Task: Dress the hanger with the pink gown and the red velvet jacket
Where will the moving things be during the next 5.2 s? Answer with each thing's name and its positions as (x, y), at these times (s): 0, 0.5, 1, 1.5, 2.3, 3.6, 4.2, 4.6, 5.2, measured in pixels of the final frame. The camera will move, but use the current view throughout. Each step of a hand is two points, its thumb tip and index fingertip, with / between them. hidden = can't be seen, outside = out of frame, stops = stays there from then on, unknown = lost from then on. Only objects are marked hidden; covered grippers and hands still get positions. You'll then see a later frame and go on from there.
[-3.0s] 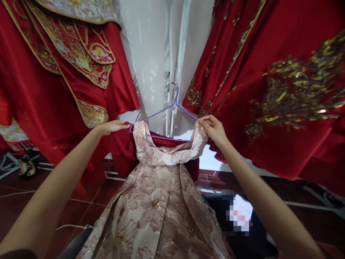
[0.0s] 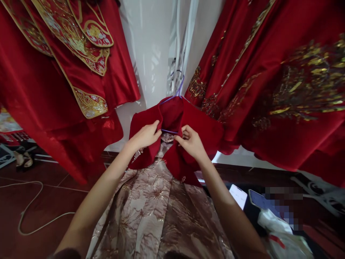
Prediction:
left hand: (162, 132)/(162, 128) (171, 137)/(172, 135) (175, 141)/(176, 141) (175, 139)/(172, 144) (176, 144)/(180, 138) (158, 152)/(156, 147) (152, 146)/(149, 141) (149, 143)/(148, 141) (146, 162)/(148, 151)
right hand: (176, 136)/(182, 135) (178, 137)/(177, 132) (179, 138)/(178, 131) (179, 139)/(177, 129) (184, 152)/(187, 135) (170, 159)/(167, 152) (156, 142)/(156, 139) (155, 142)/(153, 139) (169, 160)/(165, 157)

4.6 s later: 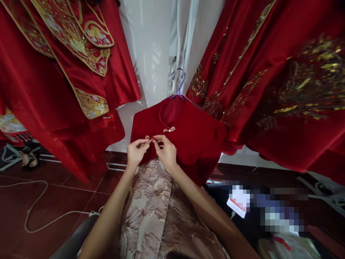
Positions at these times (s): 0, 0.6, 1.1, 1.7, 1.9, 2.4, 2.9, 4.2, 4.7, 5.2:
left hand: (150, 143)/(149, 141) (148, 162)/(149, 151) (146, 155)/(137, 141) (144, 158)/(142, 147) (136, 158)/(138, 154) (170, 172)/(172, 164) (165, 168)/(165, 168) (165, 170)/(164, 165) stops
right hand: (156, 142)/(154, 139) (170, 160)/(166, 157) (171, 162)/(170, 159) (169, 167)/(170, 163) (169, 166)/(171, 163) (179, 160)/(180, 159) (171, 167)/(170, 163) (168, 166)/(166, 161) (177, 162)/(172, 158) (169, 167)/(167, 164)

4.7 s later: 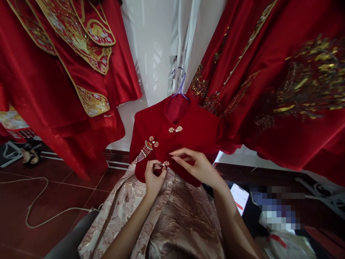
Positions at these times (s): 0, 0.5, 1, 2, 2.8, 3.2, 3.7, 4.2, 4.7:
pink brocade gown: (164, 207) (164, 207) (164, 207) (164, 207) (164, 207) (164, 207) (164, 207) (164, 207) (165, 188)
red velvet jacket: (176, 140) (176, 139) (176, 140) (179, 141) (180, 142) (179, 118) (180, 116) (183, 128) (175, 133)
left hand: (164, 168)/(161, 164) (164, 167)/(162, 164) (156, 153)/(156, 153) (174, 136)/(175, 131) (176, 131)/(179, 132) (153, 123)/(152, 104) (136, 116)/(140, 108) (138, 125)/(137, 126) (141, 110)/(144, 108)
right hand: (176, 159)/(171, 155) (168, 164)/(166, 162) (173, 164)/(170, 163) (184, 170)/(180, 169) (183, 124)/(182, 118) (180, 119)/(200, 115) (201, 112)/(210, 114) (200, 110)/(205, 118) (210, 117)/(207, 119)

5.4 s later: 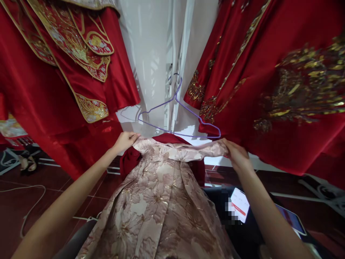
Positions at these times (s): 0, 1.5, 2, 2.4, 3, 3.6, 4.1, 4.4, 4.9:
red velvet jacket: (170, 139) (170, 139) (170, 139) (170, 139) (130, 159) (128, 158) (128, 160) (130, 145) (171, 130)
left hand: (140, 135)/(138, 141) (185, 139)/(183, 145) (134, 131)/(134, 133) (138, 122)/(139, 123) (140, 148)/(143, 142) (132, 149)/(131, 147) (132, 151)/(133, 154) (135, 119)/(132, 122) (172, 104)/(167, 104)
right hand: (223, 140)/(222, 141) (203, 114)/(206, 110) (204, 112)/(206, 112) (203, 113)/(205, 113) (203, 114)/(205, 115) (203, 114)/(205, 115) (202, 115)/(203, 115) (204, 114)/(204, 116) (202, 118)/(203, 118)

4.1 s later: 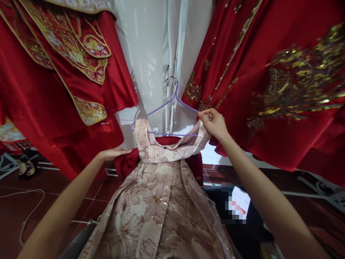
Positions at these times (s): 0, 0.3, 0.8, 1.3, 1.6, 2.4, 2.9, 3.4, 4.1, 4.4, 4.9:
red velvet jacket: (127, 161) (128, 146) (167, 130) (162, 129) (161, 131) (168, 127) (174, 129) (175, 123) (173, 142) (174, 144) (174, 146)
left hand: (132, 152)/(132, 155) (133, 121)/(131, 124) (169, 105)/(165, 105) (163, 112)/(158, 113) (160, 120)/(154, 121) (154, 120)/(150, 122) (155, 122)/(151, 122) (154, 124)/(151, 124) (165, 139)/(166, 135) (168, 140)/(164, 133) (165, 141)/(164, 139)
right hand: (199, 115)/(201, 115) (201, 114)/(201, 116) (199, 118)/(200, 117) (201, 113)/(198, 111) (185, 113)/(186, 115) (196, 113)/(198, 105) (239, 123)/(235, 123) (177, 131)/(177, 136) (177, 134)/(176, 132) (180, 134)/(175, 134) (173, 140)/(172, 136)

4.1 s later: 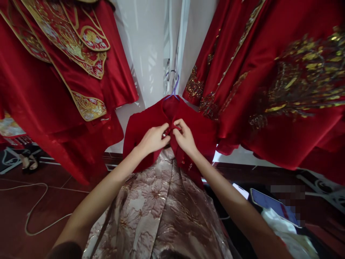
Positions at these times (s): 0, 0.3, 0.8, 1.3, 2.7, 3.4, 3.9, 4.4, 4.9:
left hand: (165, 135)/(166, 131) (168, 136)/(164, 129) (164, 138)/(164, 135) (167, 138)/(168, 137) (162, 141)/(167, 142) (144, 146)/(141, 142) (146, 146)/(144, 142) (146, 144)/(145, 141) (142, 155)/(144, 151)
right hand: (177, 130)/(176, 128) (180, 130)/(175, 131) (172, 136)/(172, 132) (173, 136)/(171, 130) (185, 159)/(186, 148) (157, 150)/(154, 148) (150, 145)/(151, 142) (151, 143)/(150, 141) (157, 156)/(156, 155)

